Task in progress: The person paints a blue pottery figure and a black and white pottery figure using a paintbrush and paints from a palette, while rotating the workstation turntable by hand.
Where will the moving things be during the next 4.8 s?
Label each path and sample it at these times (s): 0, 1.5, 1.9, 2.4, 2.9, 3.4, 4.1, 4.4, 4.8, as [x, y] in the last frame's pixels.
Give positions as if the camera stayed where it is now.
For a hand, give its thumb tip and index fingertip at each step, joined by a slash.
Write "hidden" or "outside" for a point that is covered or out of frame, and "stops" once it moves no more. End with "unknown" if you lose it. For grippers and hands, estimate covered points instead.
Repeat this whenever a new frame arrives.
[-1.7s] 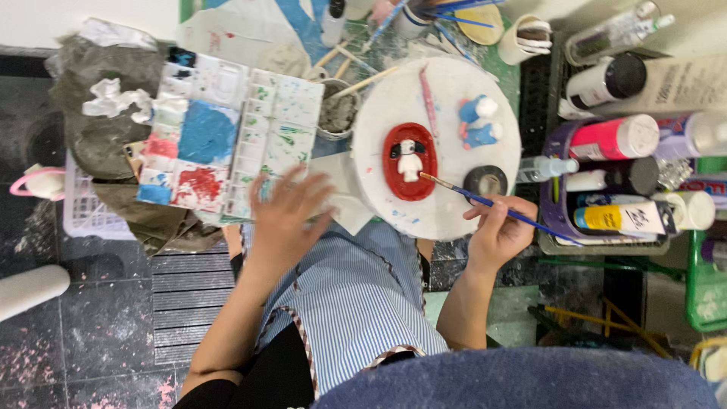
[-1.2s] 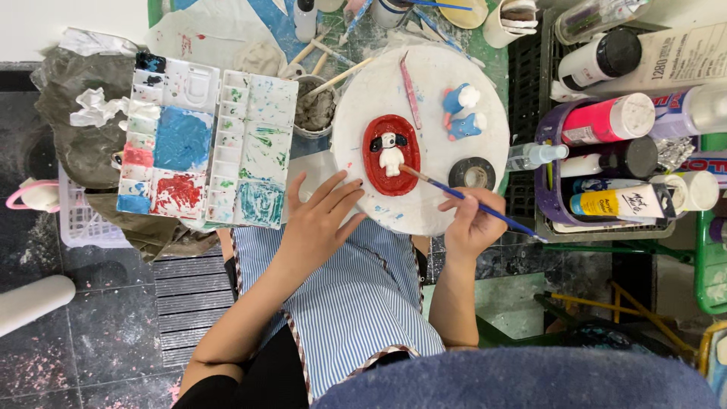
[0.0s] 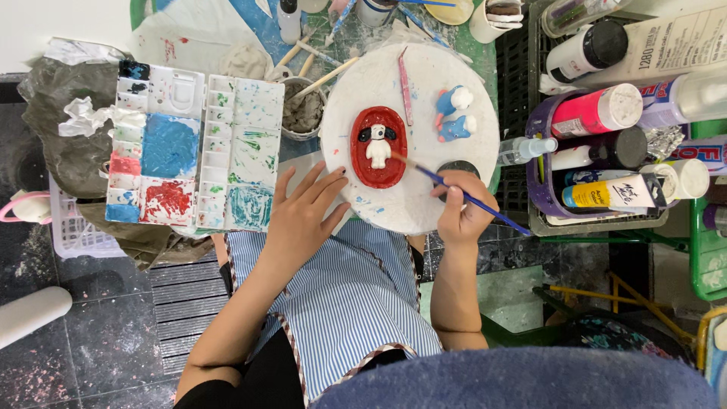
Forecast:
blue-handled paintbrush: [459, 193] [457, 199] [464, 213] [440, 220] [452, 221] [452, 239] [444, 242] [438, 244] [437, 242]
right hand: [453, 181]/[448, 176] [447, 192]/[436, 189] [457, 206]/[448, 201] [436, 213]/[429, 208] [440, 212]/[432, 209] [445, 229]/[442, 221] [439, 235]/[437, 226] stops

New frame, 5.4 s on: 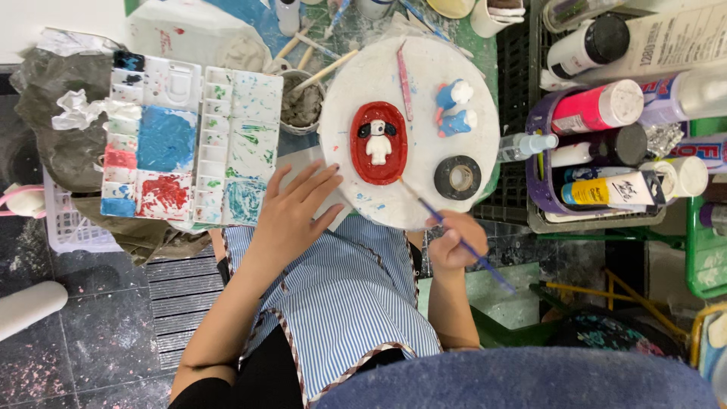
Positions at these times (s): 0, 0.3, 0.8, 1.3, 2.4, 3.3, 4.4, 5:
blue-handled paintbrush: [456, 234] [420, 227] [256, 191] [465, 197] [476, 207] [473, 206] [467, 210] [472, 212]
left hand: [339, 206]/[338, 177] [200, 194]/[176, 170] [149, 204]/[116, 185] [297, 214]/[292, 192] [345, 209]/[341, 185] unknown
right hand: [447, 229]/[445, 223] [410, 222]/[407, 212] [248, 192]/[246, 184] [463, 188]/[463, 189] [470, 200]/[472, 196] [462, 195]/[465, 191] [448, 191]/[448, 188] [457, 200]/[453, 196]

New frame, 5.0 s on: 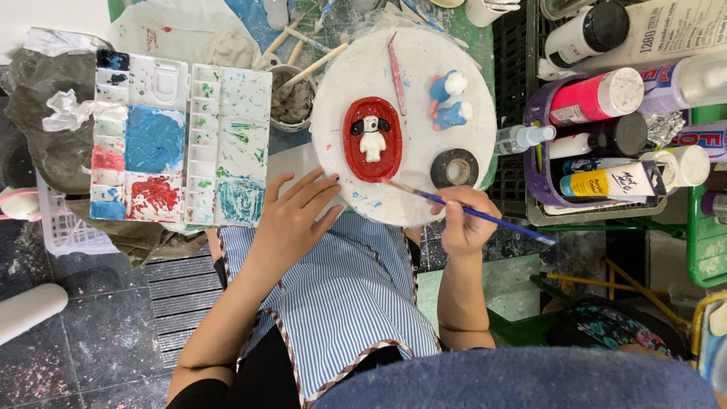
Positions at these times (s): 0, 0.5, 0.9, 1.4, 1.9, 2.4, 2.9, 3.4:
blue-handled paintbrush: [467, 210] [411, 194] [412, 197] [419, 158] [441, 168] [442, 173] [434, 149] [263, 192]
right hand: [451, 197]/[447, 193] [392, 181]/[390, 176] [390, 186]/[389, 183] [386, 153]/[386, 157] [404, 155]/[401, 159] [418, 159]/[408, 173] [420, 137]/[411, 132] [256, 195]/[256, 184]

